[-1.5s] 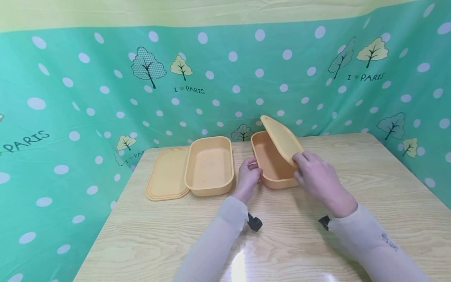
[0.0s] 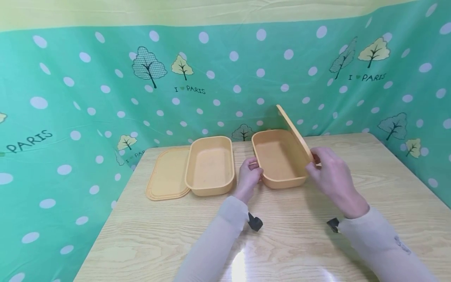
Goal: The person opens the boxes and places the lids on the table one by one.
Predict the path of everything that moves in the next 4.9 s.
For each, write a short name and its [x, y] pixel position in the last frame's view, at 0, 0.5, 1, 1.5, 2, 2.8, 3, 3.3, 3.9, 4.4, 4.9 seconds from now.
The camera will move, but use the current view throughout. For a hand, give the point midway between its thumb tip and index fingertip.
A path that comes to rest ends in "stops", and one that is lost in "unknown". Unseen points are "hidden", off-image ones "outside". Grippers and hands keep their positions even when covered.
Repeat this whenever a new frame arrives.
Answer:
orange plastic box lid: [295, 136] [300, 135] [305, 135] [308, 136] [312, 136] [315, 136] [316, 136] [317, 136] [320, 137] [322, 138] [322, 142]
right hand: [312, 160] [316, 158] [321, 156] [324, 154] [328, 153] [335, 152] [337, 152] [339, 153] [342, 154] [343, 156] [344, 160]

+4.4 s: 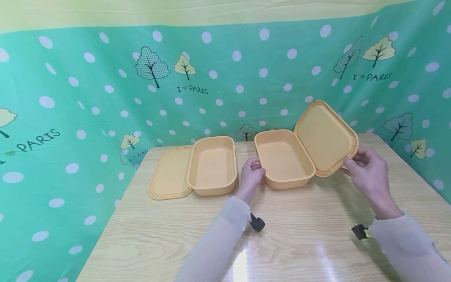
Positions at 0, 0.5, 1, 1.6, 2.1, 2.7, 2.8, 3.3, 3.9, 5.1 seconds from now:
orange plastic box lid: [326, 139] [326, 142] [325, 146] [325, 148] [325, 149] [326, 151] [326, 151] [326, 152] [328, 153] [330, 156]
right hand: [347, 157] [348, 161] [347, 163] [346, 164] [346, 165] [350, 163] [350, 163] [353, 162] [358, 161] [365, 165]

